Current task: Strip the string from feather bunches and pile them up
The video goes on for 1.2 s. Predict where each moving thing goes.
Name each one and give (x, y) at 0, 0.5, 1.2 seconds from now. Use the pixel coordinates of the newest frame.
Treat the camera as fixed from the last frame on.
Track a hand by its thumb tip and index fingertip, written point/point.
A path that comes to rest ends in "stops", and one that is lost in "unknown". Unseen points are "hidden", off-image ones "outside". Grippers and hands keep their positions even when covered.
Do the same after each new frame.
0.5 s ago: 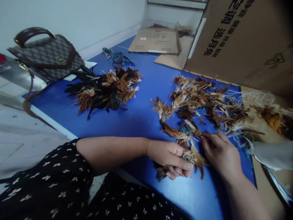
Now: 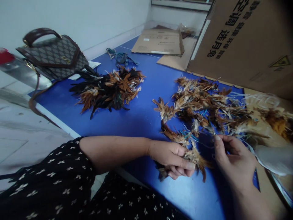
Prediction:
blue and white string with feathers: (195, 133) (196, 135) (210, 141)
left hand: (202, 170)/(187, 175) (202, 164)/(188, 169) (201, 161)/(188, 167)

